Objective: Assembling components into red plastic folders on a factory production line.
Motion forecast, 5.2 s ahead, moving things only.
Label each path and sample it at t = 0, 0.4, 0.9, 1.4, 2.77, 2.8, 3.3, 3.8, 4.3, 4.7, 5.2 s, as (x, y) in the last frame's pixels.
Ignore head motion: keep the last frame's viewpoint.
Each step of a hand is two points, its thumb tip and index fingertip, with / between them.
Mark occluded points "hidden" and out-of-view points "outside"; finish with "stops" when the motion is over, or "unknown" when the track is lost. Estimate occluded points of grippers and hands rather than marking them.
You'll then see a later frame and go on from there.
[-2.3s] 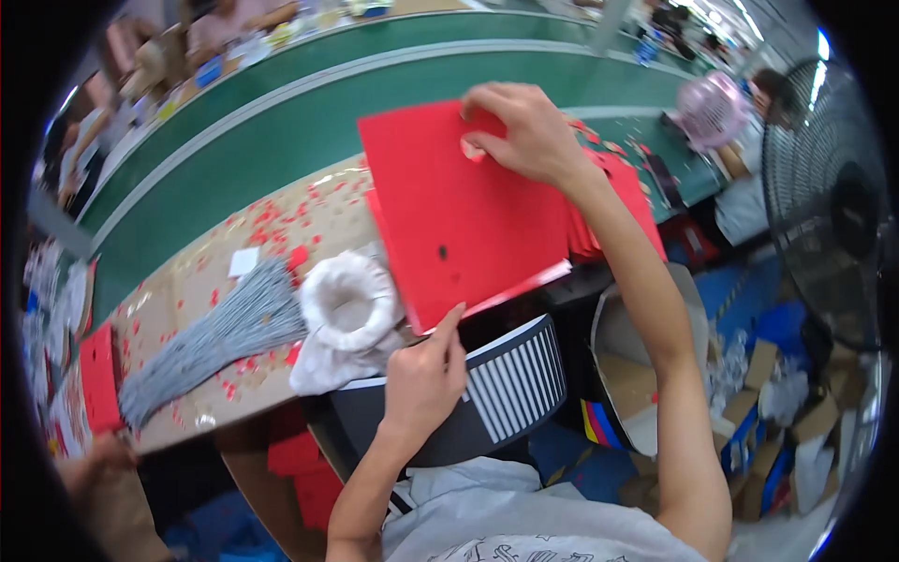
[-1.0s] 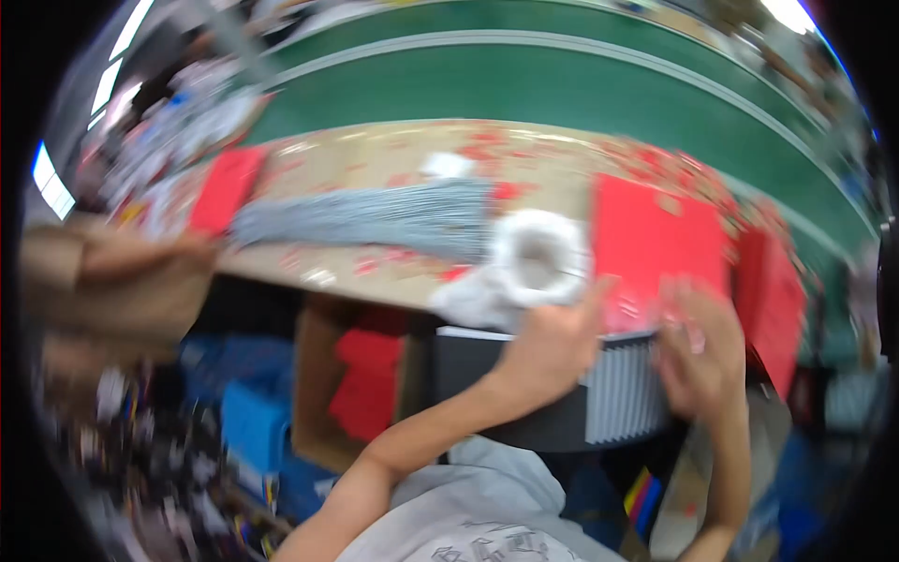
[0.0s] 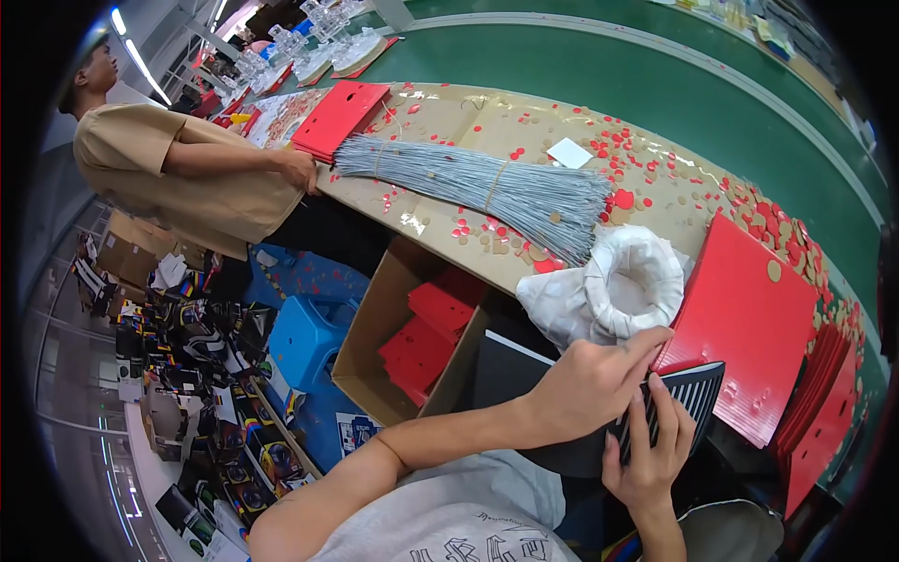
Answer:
red plastic folder sheet: (743, 323) (743, 323) (743, 323) (743, 323) (743, 323) (743, 323) (743, 323) (743, 323) (747, 331) (762, 331) (831, 335)
left hand: (648, 359)/(667, 332) (626, 321)/(640, 296) (622, 330)/(637, 308) (639, 402)/(669, 358) (653, 392)/(691, 356) (653, 390)/(691, 355) (649, 390)/(690, 359) (651, 385)/(689, 361) (653, 386)/(692, 360) (656, 383)/(693, 357) (649, 427)/(699, 422)
right hand: (615, 430)/(635, 393) (605, 425)/(609, 409) (595, 433)/(601, 416) (724, 355)/(731, 346) (758, 302)/(762, 289) (758, 298)/(761, 286) (761, 288)/(772, 263) (764, 265)/(777, 249) (773, 283)/(790, 246) (796, 279)/(818, 243) unknown

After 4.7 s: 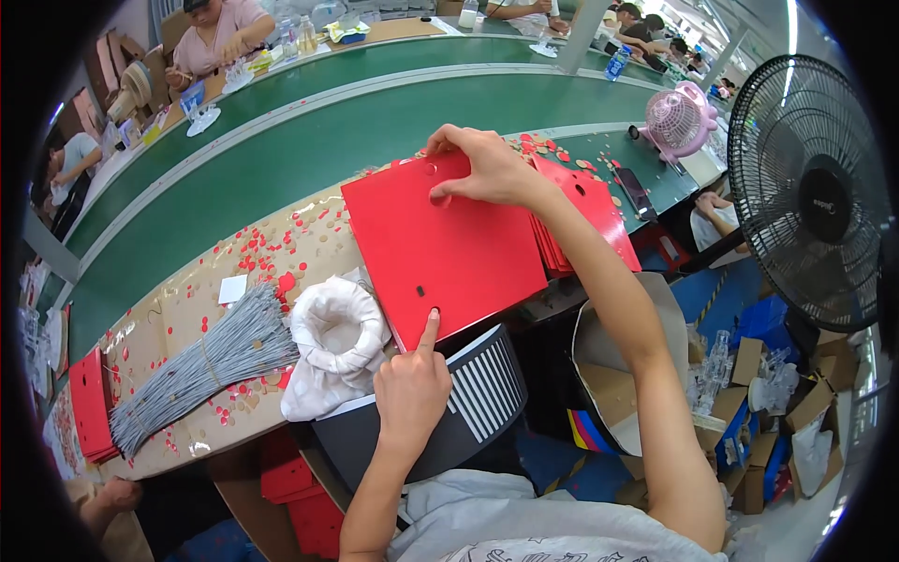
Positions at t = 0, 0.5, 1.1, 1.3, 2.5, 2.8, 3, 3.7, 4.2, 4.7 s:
red plastic folder sheet: (444, 247) (500, 188) (587, 214) (580, 220) (553, 218) stops
black adhesive pad sheet with white stripes: (427, 407) (427, 407) (427, 407) (427, 407) (416, 403) (419, 406) (433, 430) stops
left hand: (430, 355)/(430, 313) (455, 381)/(474, 338) (450, 370)/(460, 344) (447, 363)/(454, 340) (382, 334)/(372, 303) (387, 338)/(378, 308) (418, 358)/(399, 317) (448, 364)/(429, 313) stops
right hand: (440, 189)/(434, 151) (504, 105)/(496, 72) (584, 187)/(572, 168) (578, 190)/(566, 172) (448, 416)/(440, 405) (449, 420)/(445, 409) (458, 373)/(457, 362) (422, 288)/(421, 285) (427, 255)/(421, 235) (443, 231)/(438, 212)

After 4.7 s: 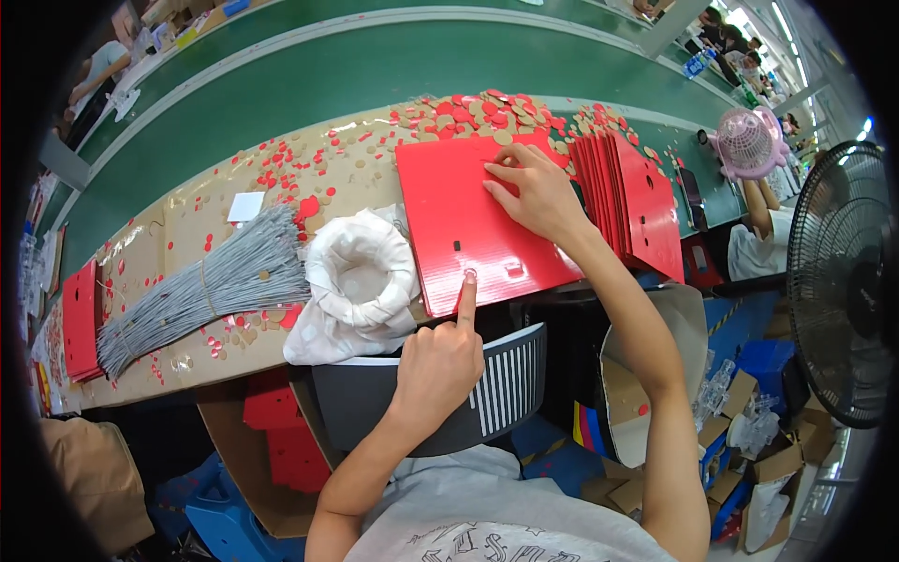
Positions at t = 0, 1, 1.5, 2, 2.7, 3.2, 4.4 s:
red plastic folder sheet: (486, 219) (486, 219) (496, 211) (579, 98) (632, 208) (655, 214) (655, 214)
black adhesive pad sheet with white stripes: (433, 391) (433, 391) (433, 391) (433, 391) (433, 391) (433, 391) (423, 350)
left hand: (466, 337)/(462, 276) (486, 325)/(477, 262) (484, 334)/(472, 269) (483, 363)/(505, 314) (478, 358)/(494, 331) (424, 315)/(428, 294) (381, 284)/(376, 256)
right hand: (495, 185)/(495, 162) (506, 140)/(497, 118) (521, 141)/(499, 106) (645, 17)/outside (645, 175)/(634, 147) (605, 175)/(609, 148) (444, 387)/(437, 375)

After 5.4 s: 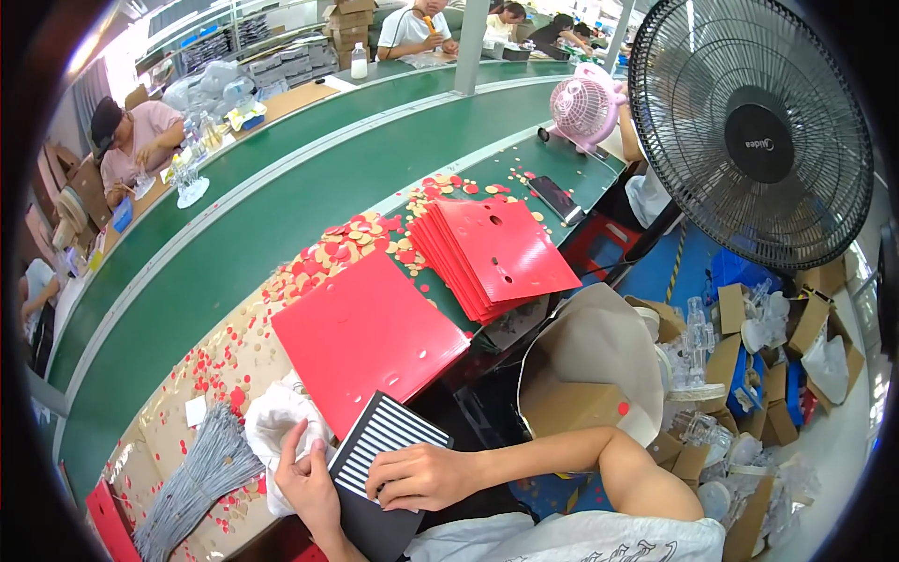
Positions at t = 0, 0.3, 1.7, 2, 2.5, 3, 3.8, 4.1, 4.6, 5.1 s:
red plastic folder sheet: (368, 337) (368, 337) (368, 337) (368, 337) (368, 337) (368, 337) (357, 335) (325, 268) (515, 243) (502, 259)
black adhesive pad sheet with white stripes: (382, 478) (397, 493) stops
left hand: (312, 443)/(303, 423) (343, 440)/(328, 416) (388, 431)/(359, 394) (388, 429)/(359, 392) (389, 430)/(362, 391) (379, 436)/(359, 396) (380, 436)/(360, 395) (402, 462)/(394, 426) (411, 457)/(415, 435) (376, 436)/(370, 421)
right hand: (391, 508)/(390, 502) (399, 438)/(396, 431) (357, 325)/(348, 303) (355, 319)/(347, 296) (347, 315)/(331, 281) (341, 317)/(331, 283) (337, 283)/(324, 247) (343, 189)/(340, 147) (504, 213)/(493, 194) (469, 237)/(457, 210)

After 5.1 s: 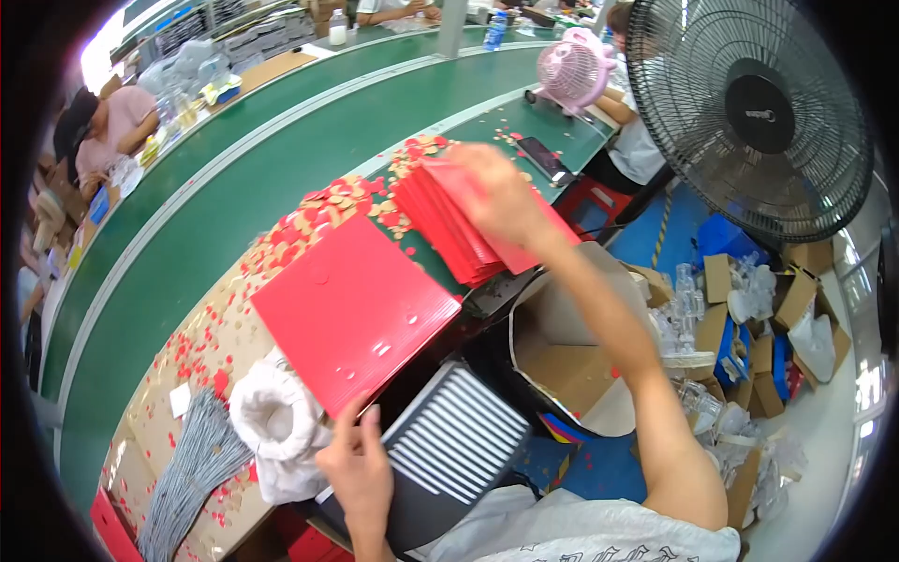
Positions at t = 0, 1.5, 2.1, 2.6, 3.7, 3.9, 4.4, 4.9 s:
black adhesive pad sheet with white stripes: (428, 461) (345, 510) (347, 504) (364, 494) (373, 493) stops
left hand: (375, 412)/(368, 396) (336, 389)/(318, 371) (327, 384)/(319, 371) (342, 390)/(340, 380) (367, 387)/(368, 384) (367, 387)/(368, 383) (375, 389)/(372, 388) (390, 423)/(382, 408)
right hand: (468, 196)/(454, 168) (446, 459)/(433, 458) (432, 453)/(432, 448) (447, 431)/(448, 425) (438, 432)/(439, 427) stops

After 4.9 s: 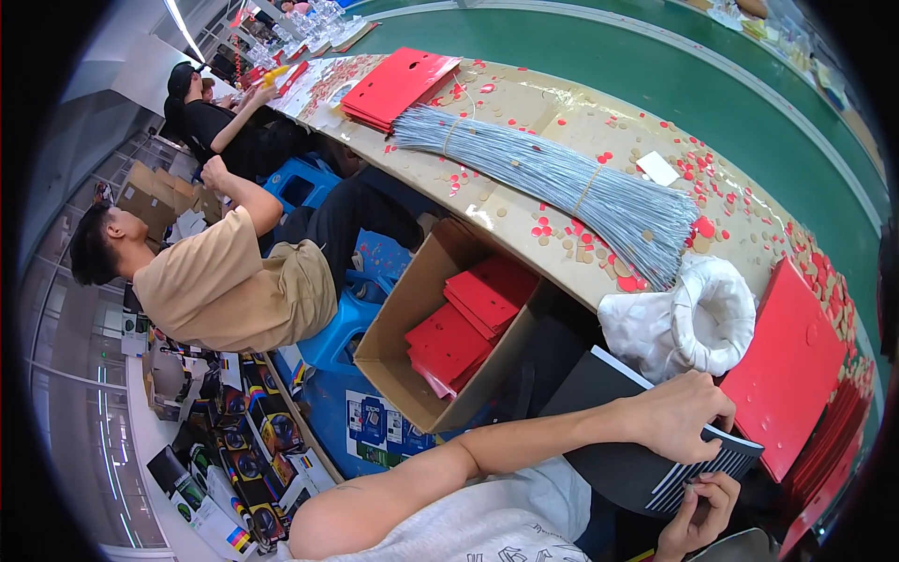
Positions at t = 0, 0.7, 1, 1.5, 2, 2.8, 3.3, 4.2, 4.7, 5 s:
black adhesive pad sheet with white stripes: (646, 436) (650, 433) (648, 431) (637, 431) (635, 430) (623, 417) stops
left hand: (711, 441)/(716, 425) (710, 446)/(722, 432) (711, 444)/(721, 430) (713, 438)/(708, 428) (712, 437)/(705, 428) (709, 441)/(744, 395) (711, 424)/(742, 389) (705, 424)/(743, 387) (696, 433)/(727, 389) (708, 445)/(743, 393)
right hand: (692, 484)/(700, 483) (693, 486)/(697, 487) (691, 485)/(695, 486) (691, 483)/(695, 486) (690, 482)/(693, 484) (780, 397)/(781, 394) (758, 364)/(759, 361) (790, 352)/(806, 333) (792, 337)/(810, 308) (807, 347)/(821, 321)

